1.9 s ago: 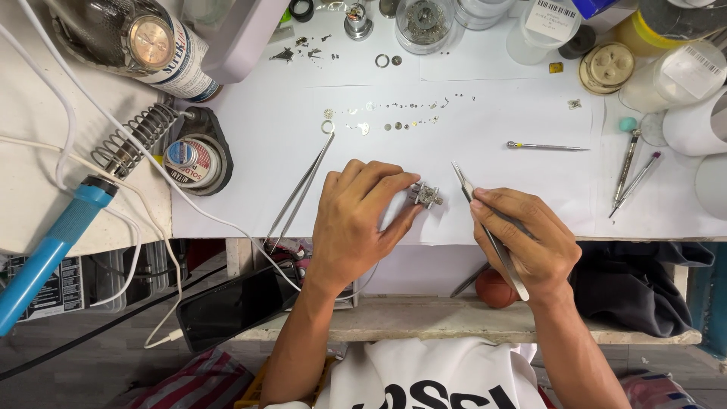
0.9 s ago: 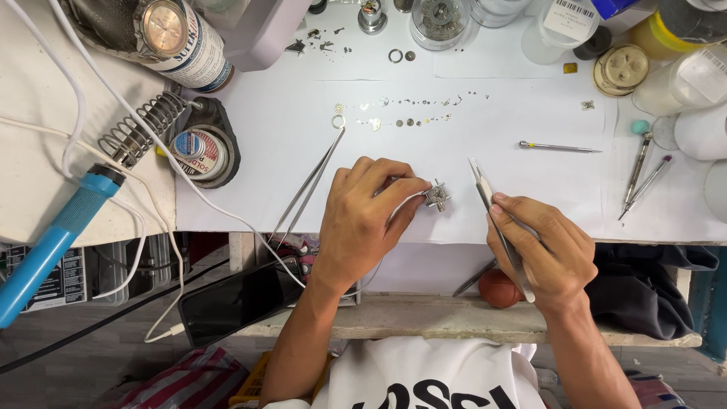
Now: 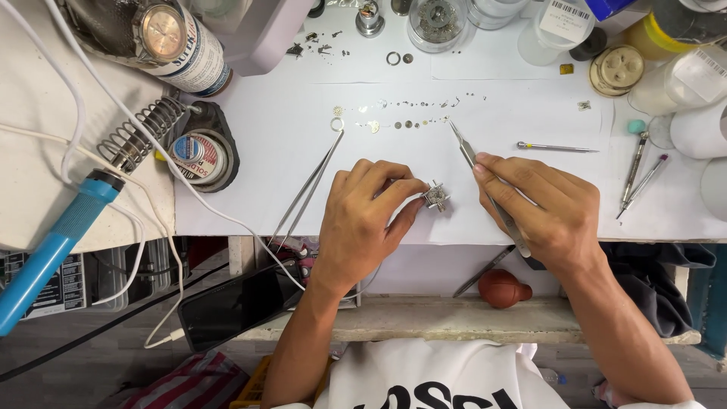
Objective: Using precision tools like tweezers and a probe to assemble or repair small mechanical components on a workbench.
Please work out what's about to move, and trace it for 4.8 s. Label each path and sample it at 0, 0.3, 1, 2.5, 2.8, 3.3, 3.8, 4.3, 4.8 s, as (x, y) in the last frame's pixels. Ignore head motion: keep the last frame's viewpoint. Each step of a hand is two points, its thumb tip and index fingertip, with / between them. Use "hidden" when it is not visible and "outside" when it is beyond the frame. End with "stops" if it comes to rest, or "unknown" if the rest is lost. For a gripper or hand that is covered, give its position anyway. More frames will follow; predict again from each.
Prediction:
flat-handled steel tweezers: (488, 186) (487, 185) (490, 194) (512, 213) (512, 209) (517, 211) (493, 217) (491, 256) (483, 265)
tiny brass watch gear: (448, 118) (448, 118) (457, 124) (452, 146) (452, 146) (452, 146) (455, 146) (446, 186) (442, 196)
right hand: (485, 168)/(481, 174) (482, 164)/(476, 167) (482, 164)/(483, 175) (487, 193)/(495, 194) (489, 190)/(497, 192) (498, 188)/(506, 192) (489, 187)/(485, 200) (479, 241)/(483, 242) (474, 246)/(472, 252)

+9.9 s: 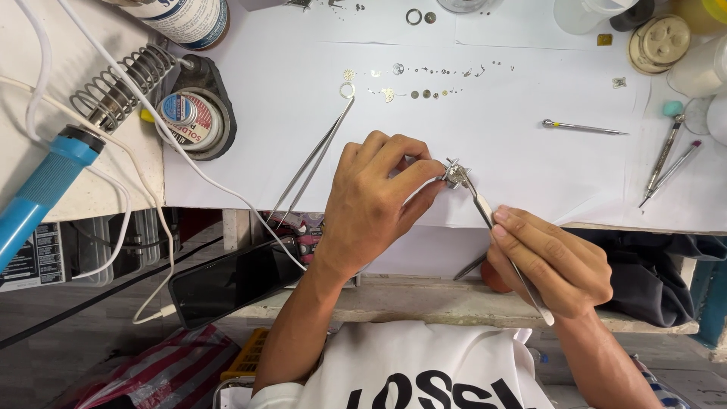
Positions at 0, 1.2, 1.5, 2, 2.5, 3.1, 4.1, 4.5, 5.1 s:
flat-handled steel tweezers: (507, 248) (493, 244) (495, 243) (493, 245) (491, 245) (490, 245) (491, 245) (492, 247) (499, 246)
right hand: (496, 222)/(498, 232) (493, 225)/(487, 232) (491, 225)/(487, 231) (488, 224)/(485, 232) (486, 227)/(484, 233) (485, 225)/(481, 233) (495, 220)/(482, 229) (488, 224)/(483, 232) (494, 229)/(491, 235)

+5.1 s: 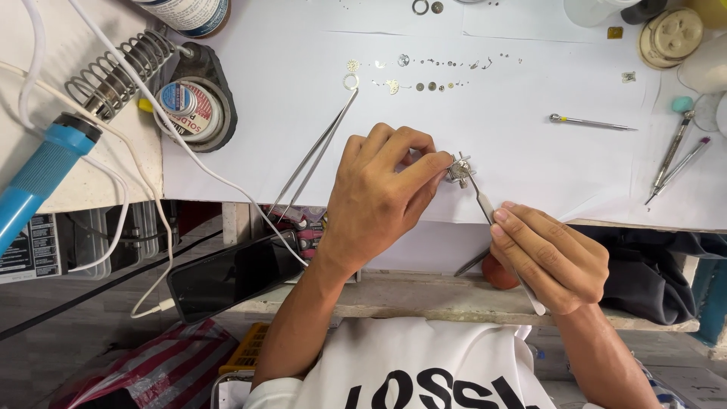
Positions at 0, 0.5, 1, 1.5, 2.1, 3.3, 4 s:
flat-handled steel tweezers: (504, 242) (504, 239) (505, 237) (510, 237) (572, 229) (543, 232) (614, 181)
tiny brass watch gear: hidden hidden hidden hidden (450, 154) (486, 156) (494, 170)
left hand: (434, 157)/(442, 167) (433, 158)/(441, 168) (432, 158)/(442, 168) (435, 157)/(445, 164) (432, 177)/(433, 185) (438, 180)/(440, 175) (437, 176)/(443, 173)
right hand: (499, 225)/(496, 230) (497, 223)/(497, 227) (498, 243)/(499, 228) (501, 222)/(502, 227) (546, 214)/(565, 210) (530, 211)/(528, 216) (569, 174)/(568, 177)

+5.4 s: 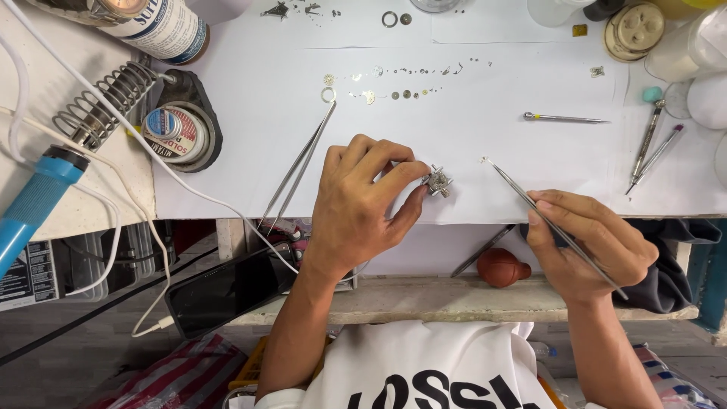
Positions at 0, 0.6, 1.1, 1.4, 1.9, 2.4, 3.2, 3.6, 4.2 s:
flat-handled steel tweezers: (557, 229) (527, 231) (489, 253) (483, 255) (482, 254) (481, 253) stops
tiny brass watch gear: (483, 159) (479, 159) (451, 182) (448, 183) hidden hidden hidden hidden hidden
right hand: (535, 202)/(543, 206) (518, 202)/(514, 216) (481, 241)/(480, 244) (478, 232)/(475, 243) stops

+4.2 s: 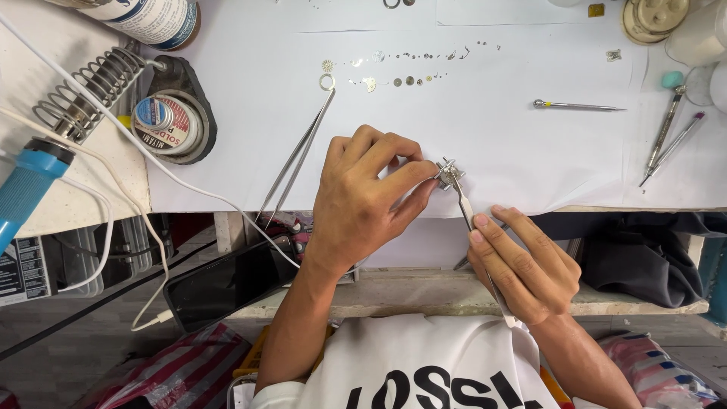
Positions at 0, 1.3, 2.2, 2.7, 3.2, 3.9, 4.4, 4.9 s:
flat-handled steel tweezers: (482, 247) (570, 201) (570, 203) (568, 204) (565, 204) (563, 207) (570, 203) (562, 133)
right hand: (479, 230)/(475, 236) (506, 184)/(524, 185) (506, 184)/(525, 190) (504, 183)/(521, 188) (500, 186)/(519, 191) (497, 188)/(518, 192) (512, 187)/(529, 187) (513, 112)/(528, 105)

